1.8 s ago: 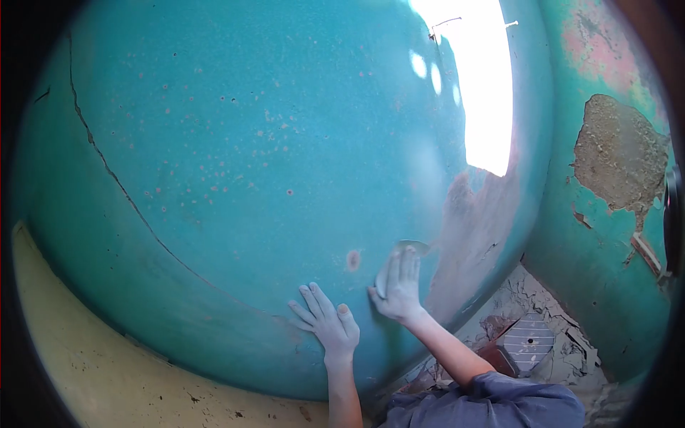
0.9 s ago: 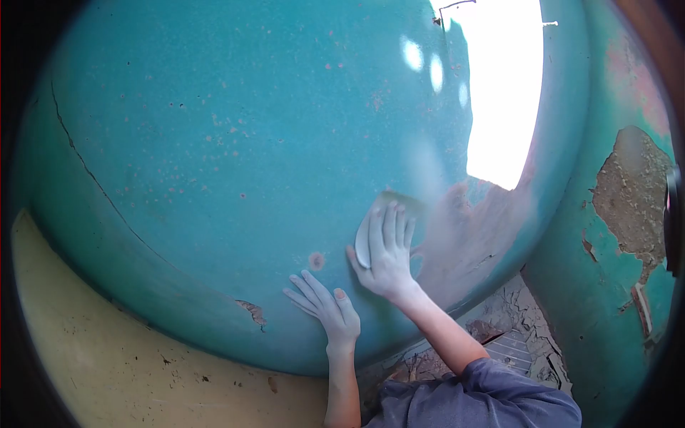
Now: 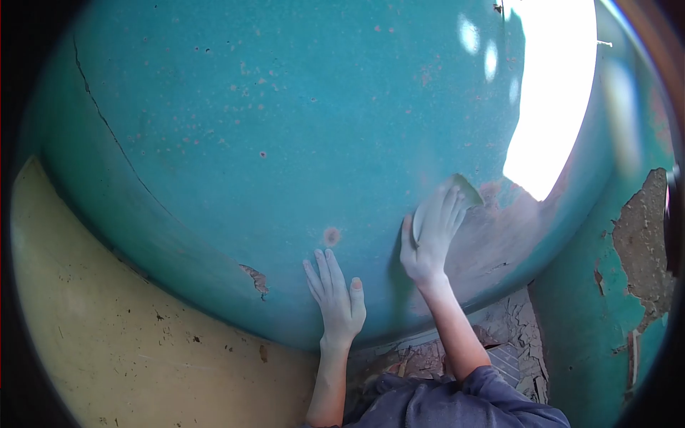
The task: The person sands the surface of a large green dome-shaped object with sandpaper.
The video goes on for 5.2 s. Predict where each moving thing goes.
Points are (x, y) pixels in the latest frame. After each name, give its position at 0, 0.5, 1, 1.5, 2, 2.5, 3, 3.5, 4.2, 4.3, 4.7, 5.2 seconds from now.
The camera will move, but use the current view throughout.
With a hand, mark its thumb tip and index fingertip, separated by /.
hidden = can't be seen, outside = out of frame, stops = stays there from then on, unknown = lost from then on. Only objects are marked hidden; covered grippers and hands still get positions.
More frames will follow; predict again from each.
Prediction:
green sandpaper sheet: (444, 205) (433, 225) (407, 245) (388, 263) (385, 270) (381, 261) (406, 217) (409, 205) (377, 252) (378, 273) (417, 204) (428, 203)
left hand: (358, 282)/(328, 255) (335, 273)/(310, 244) (340, 273)/(320, 245) (341, 274)/(324, 244) unknown
right hand: (402, 223)/(437, 190) (396, 236)/(430, 210) (374, 254)/(404, 231) (360, 271)/(385, 250) (357, 276)/(380, 256) (349, 272)/(372, 248) (365, 232)/(397, 205) (366, 224)/(398, 193) (346, 265)/(362, 238) (350, 281)/(365, 258) (376, 220)/(405, 193) (383, 226)/(412, 196)

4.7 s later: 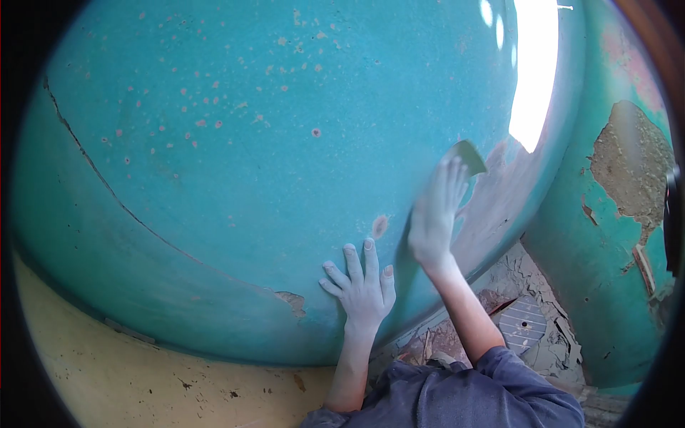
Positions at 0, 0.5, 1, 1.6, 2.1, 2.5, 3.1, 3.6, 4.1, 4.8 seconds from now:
green sandpaper sheet: (456, 171) (463, 169) (467, 166) (429, 211) (435, 203) (487, 166) (503, 147) (513, 138) (510, 139) (488, 142)
left hand: (387, 268)/(363, 241) (386, 269)/(362, 241) (387, 270)/(361, 243) (387, 271)/(363, 244) (386, 270)/(364, 245) (386, 270)/(363, 245) (394, 261)/(362, 242) (437, 236)/(402, 222) (465, 223)/(434, 207) (443, 241)/(416, 221)
right hand: (416, 199)/(442, 163) (422, 203)/(447, 166) (421, 198)/(450, 160) (400, 237)/(418, 199) (401, 233)/(421, 195) (452, 185)/(480, 157) (470, 168)/(492, 138) (485, 162)/(494, 139) (487, 164)/(498, 135) (462, 171)/(474, 131)

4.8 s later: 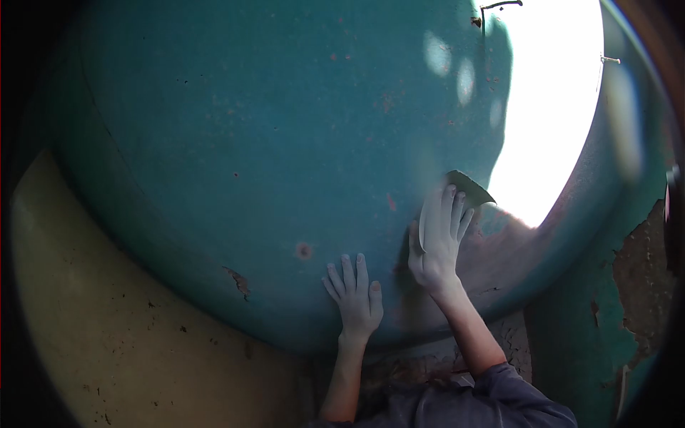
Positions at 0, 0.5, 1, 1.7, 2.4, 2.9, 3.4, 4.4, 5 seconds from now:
green sandpaper sheet: (452, 205) (395, 238) (401, 252) (402, 255) (374, 283) (414, 276) (473, 252) (490, 243) (462, 225)
left hand: (375, 284)/(358, 258) (308, 284)/(297, 257) (308, 289)/(300, 264) (311, 290)/(306, 264) (317, 290)/(313, 265) (334, 290)/(326, 261) (399, 282)/(385, 255) (423, 286)/(405, 261) (431, 283)/(418, 247)
right hand: (414, 227)/(435, 191) (360, 254)/(382, 223) (372, 261)/(394, 239) (375, 260)/(404, 242) (349, 290)/(375, 272) (388, 281)/(418, 264) (449, 264)/(481, 242) (468, 261)/(485, 232) (460, 248)/(442, 223)

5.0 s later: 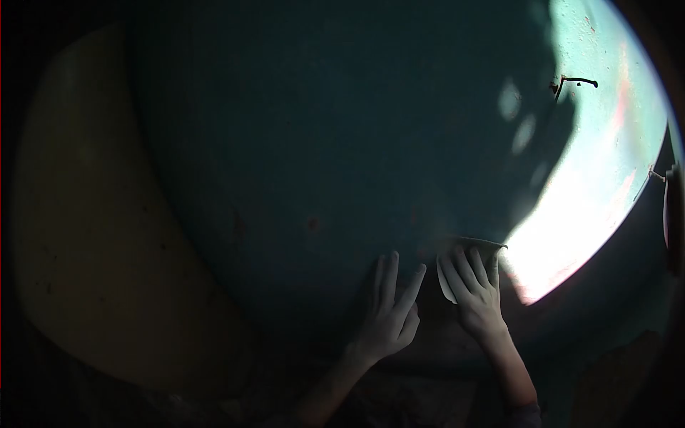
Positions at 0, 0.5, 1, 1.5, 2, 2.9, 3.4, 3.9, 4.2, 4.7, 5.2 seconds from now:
green sandpaper sheet: (468, 267) (390, 254) (394, 241) (386, 248) (369, 260) (301, 244) (246, 188) (234, 178) (264, 225) (295, 244) (265, 273)
left hand: (416, 307)/(420, 267) (413, 295)/(399, 235) (427, 261)/(391, 226) (394, 276)/(384, 234) (376, 286)/(369, 244) (317, 269)/(298, 228) (277, 223)/(251, 176) (256, 202)/(232, 162) (282, 254)/(264, 211) (309, 270)/(292, 229) (284, 275)/(267, 268)
right hand: (456, 288)/(450, 257) (422, 276)/(410, 262) (453, 258)/(449, 234) (438, 258)/(439, 228) (425, 267)/(426, 241) (354, 249)/(380, 223) (365, 271)/(374, 249) (368, 273)/(381, 250) (364, 269)/(377, 247) (346, 262)/(350, 236) (340, 265)/(342, 240)

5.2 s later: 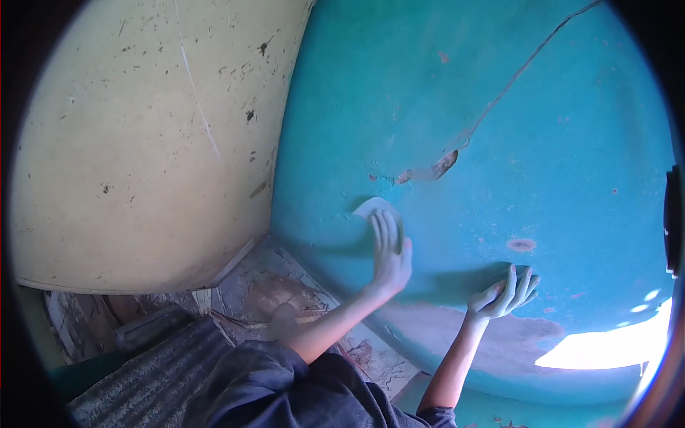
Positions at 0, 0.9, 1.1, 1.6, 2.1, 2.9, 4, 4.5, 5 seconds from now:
green sandpaper sheet: (380, 219) (394, 239) (363, 202) (391, 231) (377, 214) (413, 251) (453, 304) (464, 281) (474, 261)
left hand: (407, 239)/(384, 214) (417, 263)/(403, 234) (393, 224)/(372, 197) (419, 255)/(400, 226) (408, 232)/(382, 205) (438, 275)/(417, 246) (464, 327)/(461, 302) (476, 306)/(478, 278) (477, 292)/(490, 262)
right hand: (502, 288)/(516, 267) (500, 288)/(512, 268) (499, 290)/(511, 270) (500, 290)/(514, 270) (499, 290)/(512, 272) (504, 304)/(512, 289) (500, 324)/(503, 316) (488, 337)/(501, 326) (488, 320)/(507, 305)

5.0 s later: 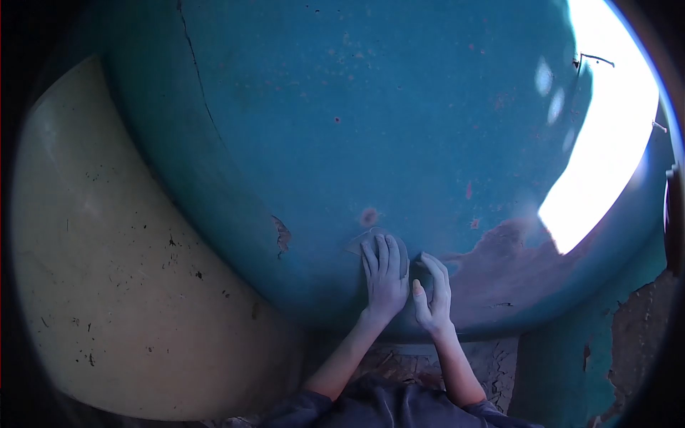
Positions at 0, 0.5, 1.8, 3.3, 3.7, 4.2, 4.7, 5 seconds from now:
green sandpaper sheet: (377, 250) (357, 267) (432, 267) (483, 254) (493, 251) (471, 264) (494, 266) (532, 249)
left hand: (407, 267)/(390, 240) (362, 292)/(370, 272) (351, 263)/(333, 220) (398, 275)/(395, 241) unknown
right hand: (418, 283)/(425, 258) (380, 276)/(382, 261) (408, 268)/(440, 260) (457, 258)/(483, 249) (465, 255)/(491, 240) (444, 270)/(468, 250) (470, 268)/(495, 257) (517, 250)/(537, 242)

